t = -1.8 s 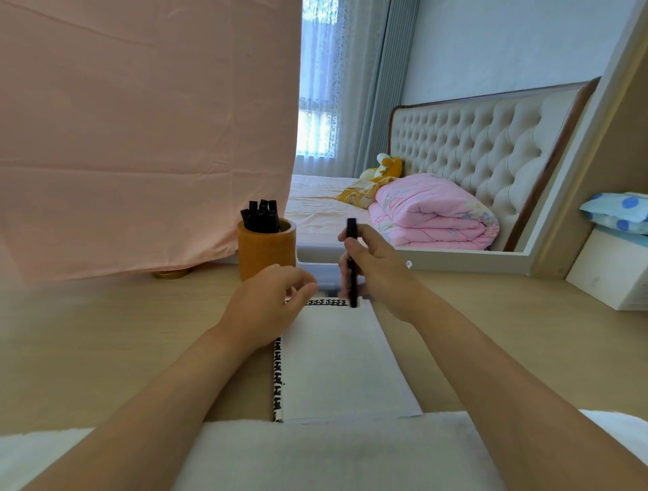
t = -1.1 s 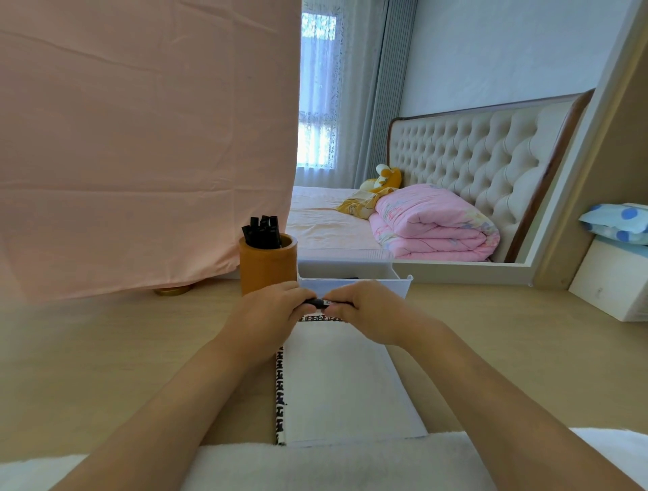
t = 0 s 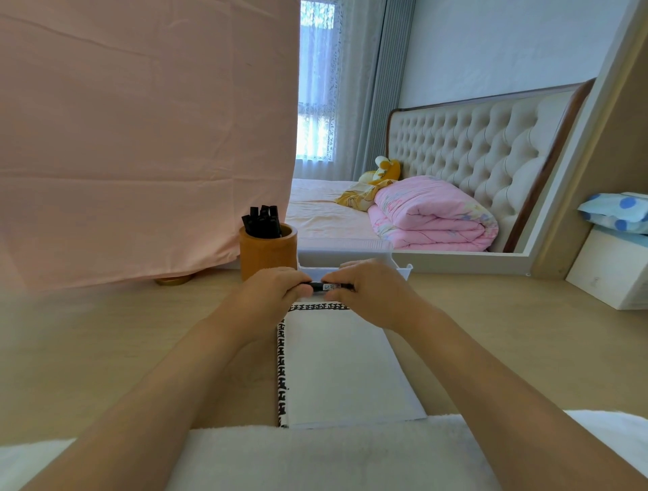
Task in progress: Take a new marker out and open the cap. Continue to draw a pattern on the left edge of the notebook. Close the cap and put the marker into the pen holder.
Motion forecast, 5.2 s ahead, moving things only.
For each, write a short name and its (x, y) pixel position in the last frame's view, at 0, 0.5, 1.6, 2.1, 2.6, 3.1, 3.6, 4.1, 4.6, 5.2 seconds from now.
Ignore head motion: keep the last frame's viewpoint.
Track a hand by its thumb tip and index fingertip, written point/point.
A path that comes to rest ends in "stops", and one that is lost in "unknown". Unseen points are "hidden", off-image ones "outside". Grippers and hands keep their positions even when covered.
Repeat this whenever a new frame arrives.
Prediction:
black marker: (330, 286) (337, 282) (396, 283) (387, 291) (384, 294) (385, 295) (386, 294) (380, 288) (333, 312) (331, 287)
black marker cap: (311, 286) (271, 299) hidden hidden hidden hidden hidden hidden (266, 307) (288, 285)
left hand: (310, 284)/(313, 295) (281, 296)/(285, 290) (310, 314)/(304, 293) (313, 317)/(303, 294) (313, 317)/(303, 294) (313, 317)/(303, 294) (313, 318)/(304, 295) (301, 294)/(305, 294) (264, 309)/(269, 299) (286, 287)/(293, 278)
right hand: (324, 289)/(326, 299) (340, 278)/(326, 260) (370, 292)/(371, 292) (361, 297)/(370, 300) (360, 301)/(371, 304) (360, 301)/(371, 304) (358, 304)/(371, 305) (346, 296)/(351, 294) (333, 290)/(306, 289) (331, 289)/(324, 280)

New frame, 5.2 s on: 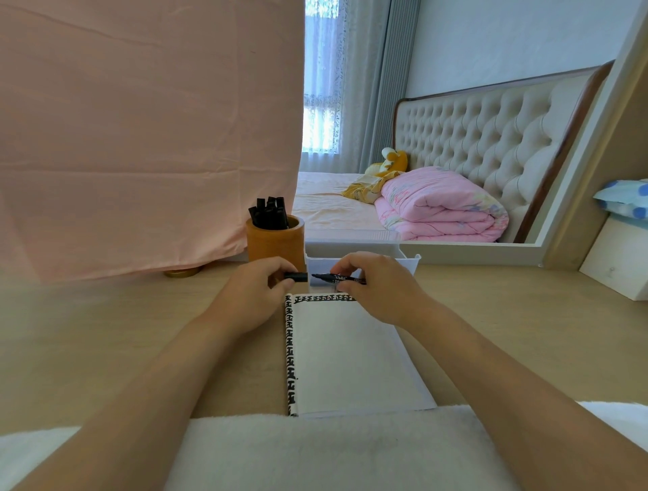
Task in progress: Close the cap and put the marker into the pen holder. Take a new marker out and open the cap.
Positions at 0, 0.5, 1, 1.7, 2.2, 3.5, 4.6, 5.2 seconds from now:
black marker: (339, 278) (338, 281) (332, 272) (336, 262) (291, 187) hidden hidden hidden
black marker cap: (296, 276) (308, 278) (315, 270) (320, 233) (292, 160) hidden hidden hidden
black marker: hidden hidden hidden hidden hidden hidden (332, 280) (349, 270)
black marker cap: hidden hidden hidden hidden hidden hidden (305, 277) (347, 235)
left hand: (293, 278)/(301, 269) (317, 279)/(325, 276) (315, 270)/(324, 269) (285, 291)/(294, 279) (279, 293)/(291, 286) (282, 290)/(292, 284) (312, 281)/(319, 266) (333, 285)/(334, 290)
right hand: (339, 280)/(331, 271) (333, 290)/(330, 273) (328, 271)/(329, 290) (328, 249)/(324, 245) (293, 185)/(290, 145) (338, 272)/(333, 272) (349, 290)/(338, 273) (348, 251)/(339, 255)

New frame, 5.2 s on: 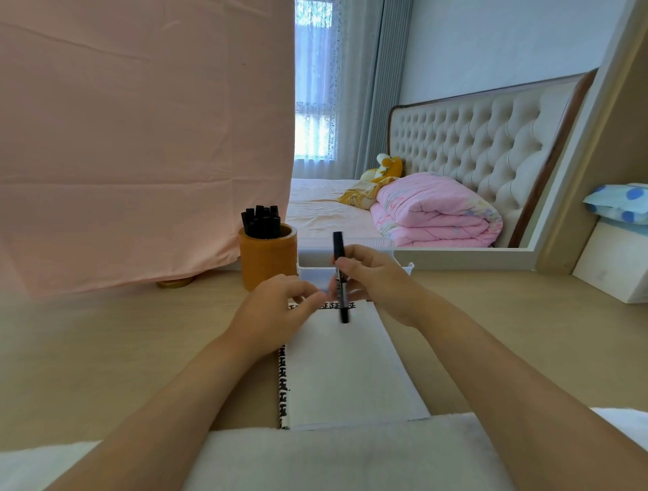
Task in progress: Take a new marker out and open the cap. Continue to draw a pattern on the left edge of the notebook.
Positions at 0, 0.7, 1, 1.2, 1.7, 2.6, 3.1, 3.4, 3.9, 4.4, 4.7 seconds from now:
black marker: (341, 278) (324, 297) (319, 290) (328, 289) (345, 280) (393, 283) (394, 290) stops
black marker cap: (338, 244) (311, 296) (305, 289) (287, 284) (262, 303) hidden hidden hidden hidden hidden hidden
left hand: (325, 294)/(326, 299) (312, 293)/(318, 294) (305, 287)/(309, 297) (287, 283)/(295, 280) (271, 298)/(277, 298) (324, 311)/(307, 297) stops
right hand: (340, 260)/(331, 264) (327, 293)/(336, 313) (320, 287)/(322, 298) (332, 287)/(341, 310) (343, 272)/(333, 271) (373, 293)/(368, 292) (367, 297)/(375, 300) (364, 299)/(372, 304) (366, 302)/(375, 306) (365, 302)/(373, 307) (369, 302)/(380, 305)

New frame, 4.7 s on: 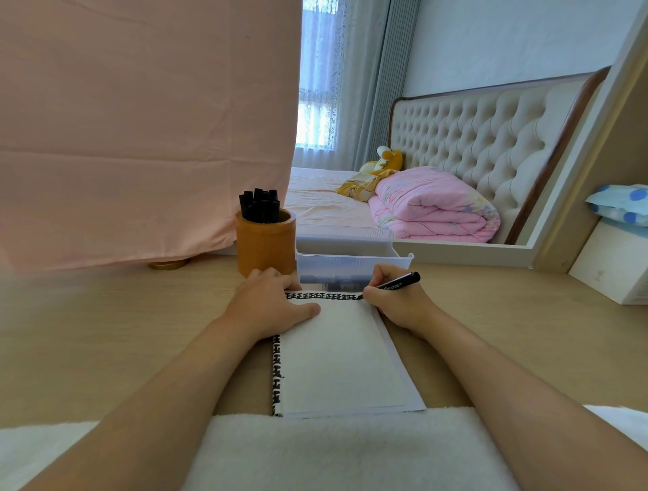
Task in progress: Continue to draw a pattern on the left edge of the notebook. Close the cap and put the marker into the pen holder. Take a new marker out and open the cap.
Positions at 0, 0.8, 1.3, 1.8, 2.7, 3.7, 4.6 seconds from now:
black marker: (394, 283) (345, 297) (333, 278) (332, 274) (320, 273) (272, 190) hidden
black marker cap: hidden (263, 289) (274, 269) (297, 271) (308, 266) (270, 173) hidden
left hand: (320, 301)/(305, 285) (261, 290)/(268, 279) (275, 271)/(282, 262) (301, 270)/(309, 265) (312, 269)/(321, 267) (274, 288)/(278, 282) (272, 285)/(278, 281)
right hand: (367, 292)/(378, 296) (342, 280)/(310, 279) (333, 280)/(325, 269) (332, 273)/(322, 268) (327, 272)/(328, 293) (270, 188)/(270, 191) (330, 232)/(318, 240)

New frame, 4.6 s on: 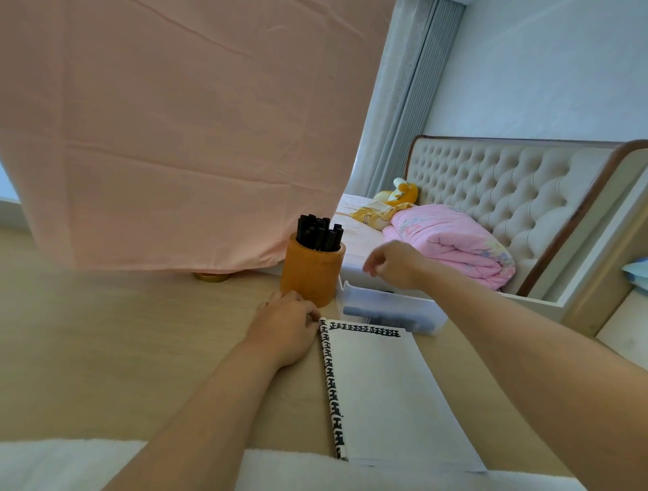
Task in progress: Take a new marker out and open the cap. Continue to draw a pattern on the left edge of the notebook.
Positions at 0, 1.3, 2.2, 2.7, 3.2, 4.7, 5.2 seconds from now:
black marker: hidden (373, 305) (390, 294) (378, 311) (374, 310) (458, 324) (444, 329)
black marker cap: hidden (349, 297) (385, 289) (368, 309) (359, 308) (310, 317) (310, 317)
left hand: (320, 314)/(324, 310) (358, 307)/(363, 283) (369, 297)/(375, 271) (370, 309)/(365, 311) (357, 306)/(358, 308) (412, 370)/(409, 345) (411, 373)/(408, 341)
right hand: (377, 267)/(363, 272) (383, 313)/(368, 302) (396, 293)/(380, 299) (380, 313)/(373, 320) (373, 312)/(371, 324) (437, 323)/(429, 320) (415, 330)/(427, 336)

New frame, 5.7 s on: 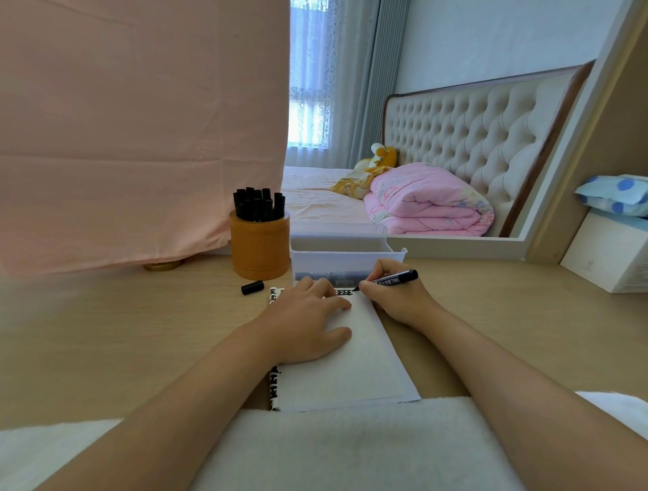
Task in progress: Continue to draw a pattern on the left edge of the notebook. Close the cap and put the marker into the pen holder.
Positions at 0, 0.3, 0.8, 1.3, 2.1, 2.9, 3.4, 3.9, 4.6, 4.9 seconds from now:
black marker: (389, 280) (392, 279) (391, 281) (384, 269) (323, 273) (329, 273) (324, 274) (324, 233) (277, 197) hidden
black marker cap: (252, 288) (252, 288) (252, 288) (252, 288) (260, 273) (297, 272) (304, 271) (308, 205) (276, 182) hidden
left hand: (355, 324)/(356, 295) (356, 323)/(356, 294) (355, 323)/(356, 294) (351, 311)/(353, 287) (268, 274)/(269, 268) (306, 272)/(312, 272) (312, 271)/(321, 272) (260, 217)/(263, 196) (267, 209)/(251, 173) (268, 200)/(252, 169)
right hand: (362, 284)/(374, 289) (363, 286)/(375, 289) (360, 288)/(373, 290) (356, 274)/(357, 270) (330, 280)/(322, 266) (325, 279)/(319, 271) (321, 269)/(313, 277) (318, 222)/(311, 218) (276, 197)/(273, 170) (281, 209)/(270, 181)

